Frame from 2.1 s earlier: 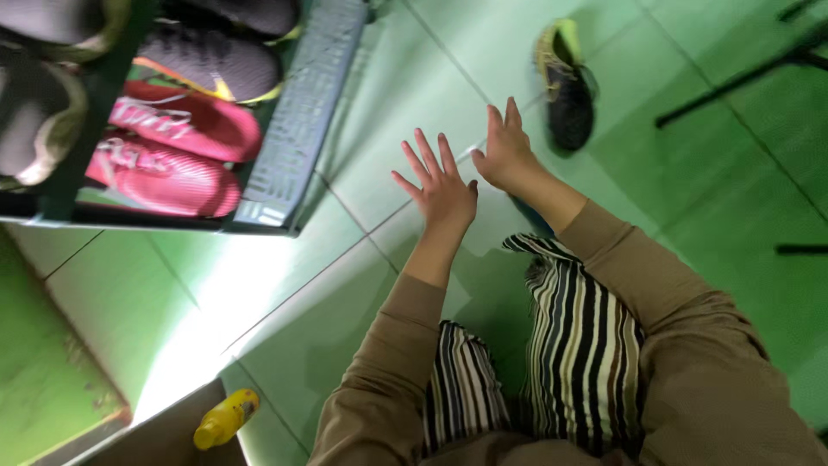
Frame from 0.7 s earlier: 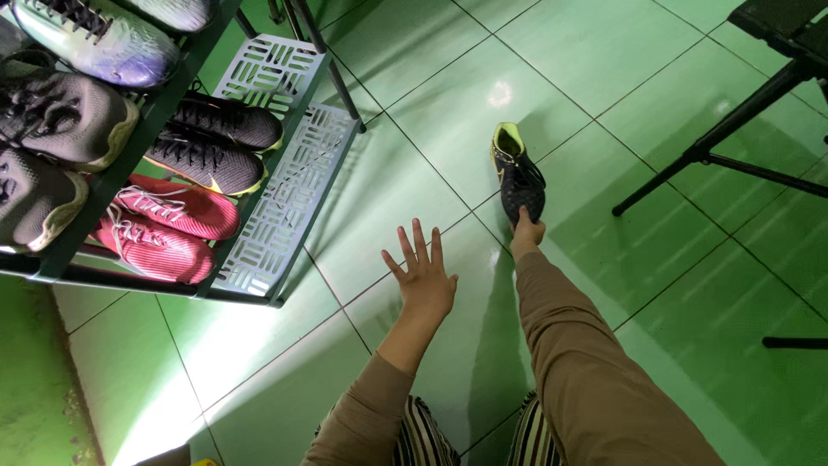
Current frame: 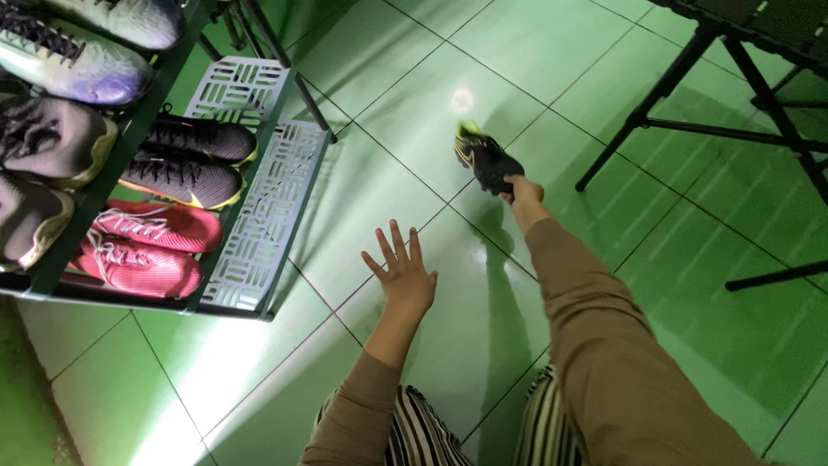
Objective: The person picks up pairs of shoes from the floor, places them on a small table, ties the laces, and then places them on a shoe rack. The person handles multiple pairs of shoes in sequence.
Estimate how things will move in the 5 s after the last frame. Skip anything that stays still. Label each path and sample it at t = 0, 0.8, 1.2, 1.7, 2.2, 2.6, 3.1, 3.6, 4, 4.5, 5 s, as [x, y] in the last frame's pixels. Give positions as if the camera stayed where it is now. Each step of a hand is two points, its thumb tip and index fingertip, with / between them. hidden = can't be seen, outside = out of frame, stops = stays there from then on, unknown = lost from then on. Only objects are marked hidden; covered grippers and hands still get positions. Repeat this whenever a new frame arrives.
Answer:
black soccer shoe with lime lining: [489, 160] outside outside hidden hidden hidden outside outside outside outside outside
left hand: [437, 275]/[412, 230] [534, 303]/[531, 250] [537, 303]/[535, 251] [574, 323]/[582, 271] [618, 351]/[632, 300] [607, 344]/[622, 302] [755, 407]/[762, 363] outside outside outside/[791, 33] outside
right hand: [509, 176]/[513, 182] outside outside outside outside outside outside outside outside outside outside

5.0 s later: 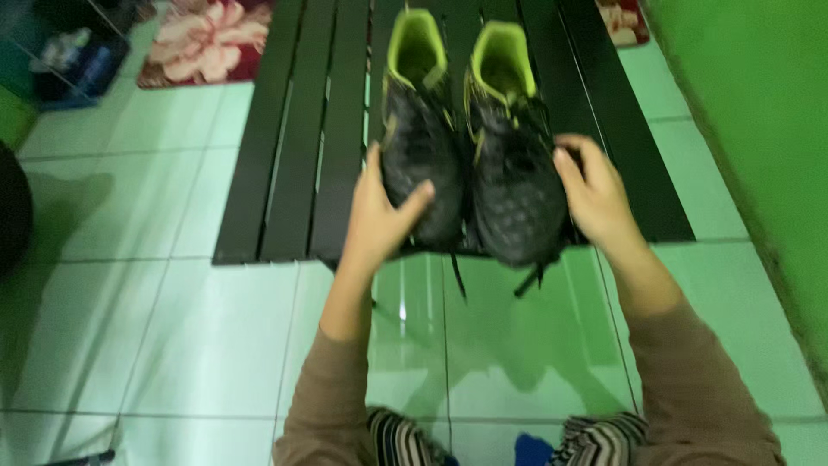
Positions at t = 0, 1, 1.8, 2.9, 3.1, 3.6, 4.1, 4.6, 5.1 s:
black soccer shoe with lime lining: [512, 149] [521, 154] [533, 134] [516, 139] [513, 138] [514, 122] [541, 151] stops
black soccer shoe with lime lining: [422, 132] [436, 141] [435, 123] [419, 135] [416, 135] [421, 134] [426, 139] [422, 144] [421, 147]
left hand: [430, 187]/[370, 140] [435, 211]/[385, 154] [465, 121]/[466, 107] [420, 115]/[424, 93] [421, 108]/[417, 87] [288, 79]/[318, 88] [338, 151]/[305, 154] [388, 117]/[378, 115] [378, 69]/[399, 82]
right hand: [560, 153]/[560, 138] [538, 182]/[554, 145] [555, 91]/[556, 83] [463, 137]/[471, 121] [465, 109]/[479, 105] [538, 70]/[543, 72] [507, 108]/[511, 86] [461, 122]/[467, 114] [482, 36]/[469, 60]

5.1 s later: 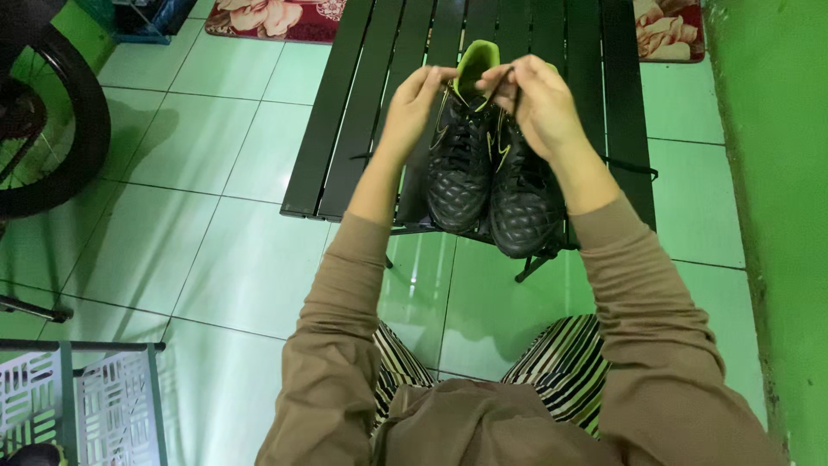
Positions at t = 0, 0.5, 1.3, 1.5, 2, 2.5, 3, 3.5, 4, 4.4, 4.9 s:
black soccer shoe with lime lining: [525, 166] [525, 166] [525, 166] [525, 166] [525, 166] [525, 166] [525, 166] [532, 139] [536, 133] [536, 131] [531, 126]
black soccer shoe with lime lining: [462, 140] [464, 142] [467, 142] [465, 142] [464, 146] [465, 134] [466, 108] stops
left hand: [438, 73]/[452, 84] [470, 81]/[467, 75] [465, 90]/[453, 89] [456, 79]/[446, 85] [452, 78]/[453, 93] [430, 93]/[423, 103] [426, 102]/[414, 80] [495, 105]/[516, 81] [504, 119]/[528, 92] [525, 113]/[523, 105] [521, 113]/[534, 91]
right hand: [522, 64]/[508, 79] [477, 83]/[469, 69] [471, 94]/[467, 90] [466, 101]/[463, 83] [463, 99]/[461, 90] [513, 113]/[521, 106] [487, 185]/[487, 175] [550, 114]/[542, 96] [561, 106]/[558, 99] [545, 134]/[549, 114] [566, 108]/[563, 124]

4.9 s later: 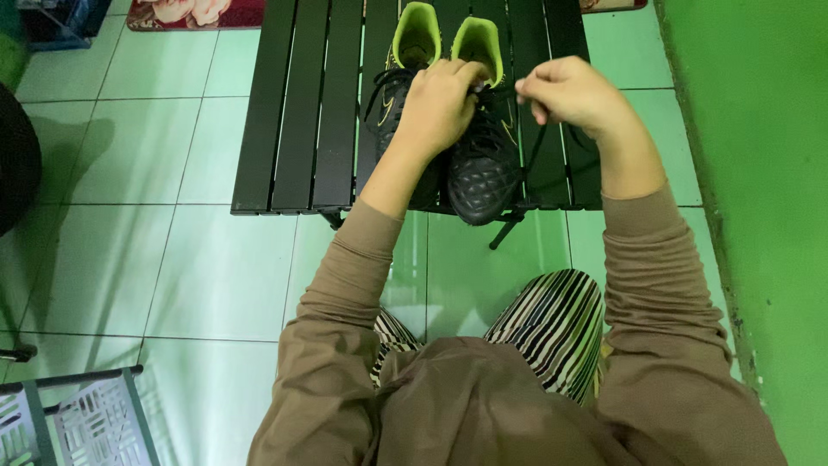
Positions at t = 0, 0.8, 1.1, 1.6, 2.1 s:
left hand: [475, 97]/[486, 73] [493, 94]/[506, 87] [479, 83]/[499, 80] [490, 82]/[484, 32] [409, 70]/[409, 27]
right hand: [520, 87]/[519, 103] [529, 51]/[529, 49] [539, 54]/[540, 53] [492, 108]/[511, 90] [529, 106]/[534, 103]

